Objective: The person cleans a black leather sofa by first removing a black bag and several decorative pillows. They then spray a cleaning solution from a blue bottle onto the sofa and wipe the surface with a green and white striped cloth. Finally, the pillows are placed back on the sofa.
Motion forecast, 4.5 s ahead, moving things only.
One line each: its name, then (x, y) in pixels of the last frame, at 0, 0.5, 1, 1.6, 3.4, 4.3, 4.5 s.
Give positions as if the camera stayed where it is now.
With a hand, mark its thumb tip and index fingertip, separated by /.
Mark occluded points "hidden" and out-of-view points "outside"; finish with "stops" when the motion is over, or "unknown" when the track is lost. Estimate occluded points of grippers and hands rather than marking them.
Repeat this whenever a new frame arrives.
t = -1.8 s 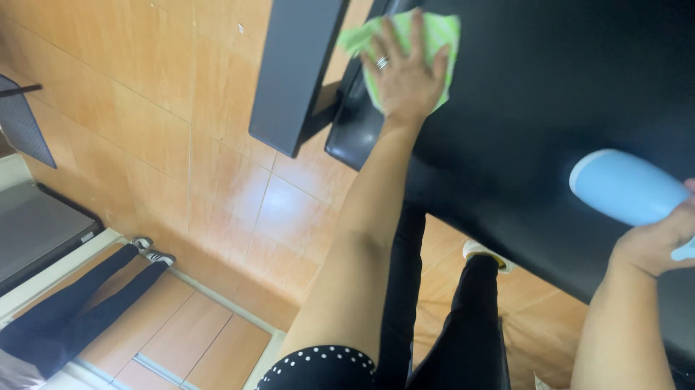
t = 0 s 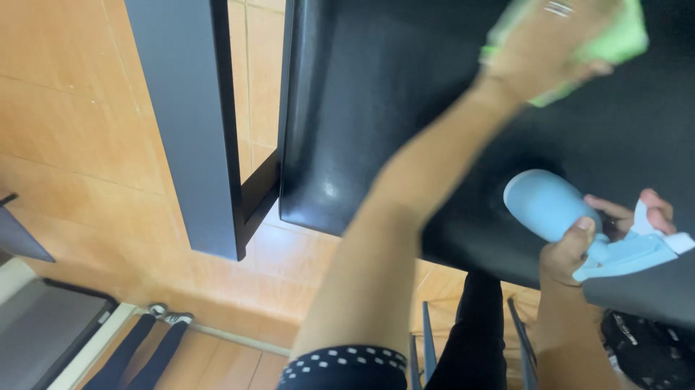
green and white striped cloth: (570, 38) (595, 65) (548, 3) (557, 94) (374, 91) (675, 235) (495, 155)
light blue spray bottle: (570, 220) (617, 248) (682, 254) (674, 249) (647, 217) hidden hidden
left hand: (601, 65)/(603, 14) (609, 98)/(631, 65) outside (581, 112)/(573, 62) (388, 82)/(361, 39) (652, 264)/(682, 225) (493, 150)/(478, 109)
right hand: (584, 219)/(666, 220) (621, 269)/(657, 246) (673, 258)/outside (681, 242)/outside (659, 215)/(659, 200) unknown

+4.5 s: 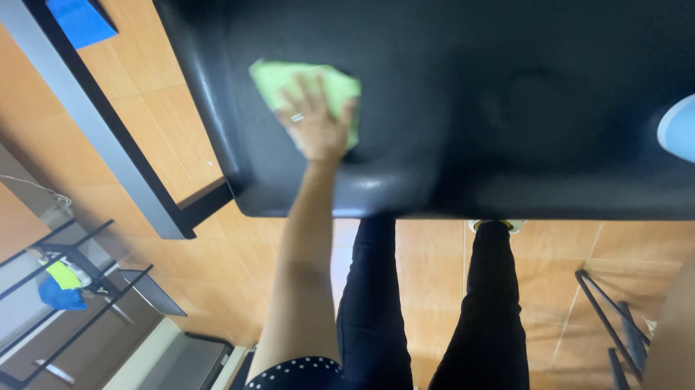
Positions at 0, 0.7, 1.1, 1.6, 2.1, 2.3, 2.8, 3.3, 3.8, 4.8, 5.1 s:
green and white striped cloth: (311, 102) (617, 66) (434, 101) outside (491, 161) (641, 120) outside outside outside outside outside
light blue spray bottle: hidden hidden outside outside outside outside outside (498, 100) (492, 94) stops
left hand: (351, 102)/(316, 74) (623, 128)/(653, 78) (460, 110)/(436, 73) outside (514, 159)/(490, 124) (662, 125)/(631, 79) outside (541, 117)/(477, 78) (578, 131)/(497, 126) outside outside

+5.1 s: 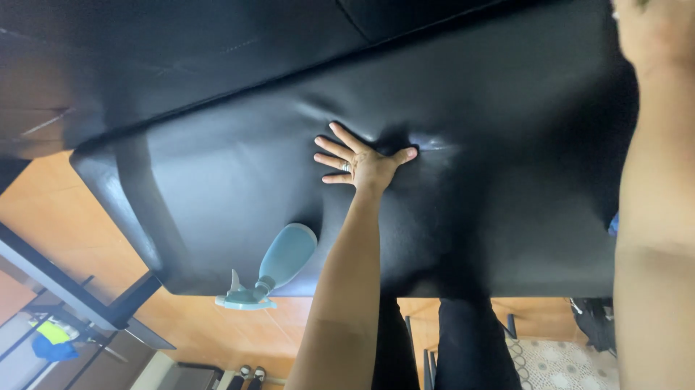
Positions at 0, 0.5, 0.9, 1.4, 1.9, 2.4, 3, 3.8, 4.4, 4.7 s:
green and white striped cloth: (456, 30) (534, 14) (554, 112) (573, 207) (442, 241) (572, 254) (578, 236) outside outside outside
left hand: (416, 150)/(329, 128) (415, 148)/(325, 123) (417, 145)/(327, 121) (403, 155)/(323, 127) (396, 257)/(375, 230) (382, 262)/(362, 236) (525, 332)/(506, 285) outside outside outside
right hand: (624, 0)/(633, 7) (476, 50)/(496, 10) unknown

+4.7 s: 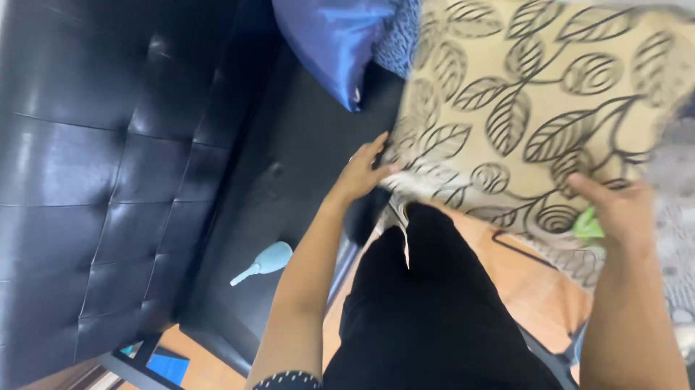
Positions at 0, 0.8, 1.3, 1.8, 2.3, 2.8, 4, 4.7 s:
green and white striped cloth: (590, 224) (634, 94) (554, 106) (502, 7) (636, 71) outside (692, 9) (654, 93)
beige leaf-patterned pillow: (527, 114) (541, 55) (511, 64) (507, 85) stops
blue damask-patterned pillow: (400, 35) (400, 35) (400, 35) (400, 35) outside outside outside outside
blue satin pillow with black flowers: (331, 38) (331, 38) (331, 38) (331, 38) (325, 33) (353, 28) outside outside
left hand: (395, 174)/(384, 139) (445, 141)/(430, 128) (468, 93)/(453, 81) (415, 35)/(375, 0) (345, 102)/(334, 80) (349, 71)/(340, 72) (495, 30)/(484, 36) (490, 36)/(478, 41)
right hand: (567, 187)/(579, 166) (572, 69)/(592, 53) (523, 82)/(548, 60) outside (641, 39)/(689, 12) outside outside (667, 62)/outside

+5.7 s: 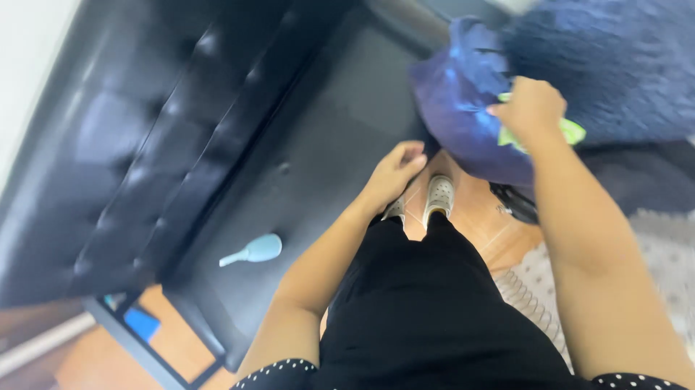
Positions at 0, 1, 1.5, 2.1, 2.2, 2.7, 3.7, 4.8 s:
green and white striped cloth: (538, 128) (401, 116) (361, 164) (287, 212) (283, 217) (322, 161) (351, 146) (379, 165)
light blue spray bottle: (258, 250) (258, 250) (258, 250) (258, 250) (258, 250) (258, 250) (296, 200) (322, 122)
blue satin pillow with black flowers: (472, 103) (329, 179) (337, 210) outside outside (223, 296) stops
left hand: (421, 159)/(420, 144) (323, 183)/(294, 177) (316, 241)/(301, 234) outside outside (263, 304)/(251, 303) (300, 198)/(292, 199) (328, 126)/(318, 122)
right hand: (489, 114)/(516, 100) (369, 166)/(360, 144) (346, 187)/(324, 164) (279, 207)/(267, 191) (276, 208)/(268, 194) (324, 147)/(324, 144) (349, 159)/(340, 150) (366, 182)/(357, 166)

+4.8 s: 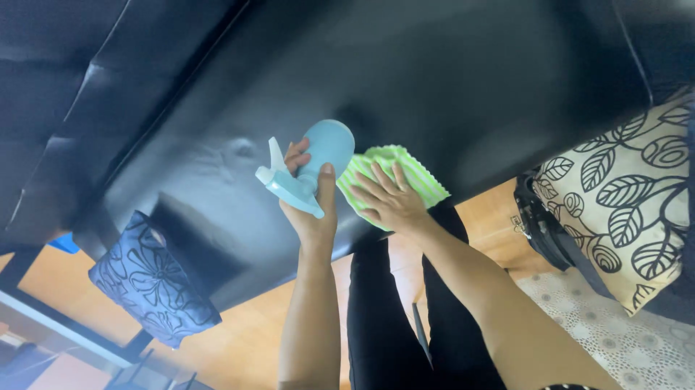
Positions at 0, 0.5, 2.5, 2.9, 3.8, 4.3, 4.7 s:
green and white striped cloth: (391, 186) (588, 94) outside (470, 16) (582, 41) outside outside
light blue spray bottle: (317, 160) (354, 132) outside (359, 98) (284, 107) (287, 106) (289, 103)
left hand: (327, 167)/(307, 158) (361, 141)/(345, 127) outside (370, 96)/(349, 80) (286, 107)/(271, 99) (293, 105)/(275, 98) (292, 100)/(262, 89)
right hand: (366, 207)/(358, 180) (549, 94)/(588, 68) outside (454, 77)/(470, 11) (553, 27)/outside (291, 36)/(275, 9) outside

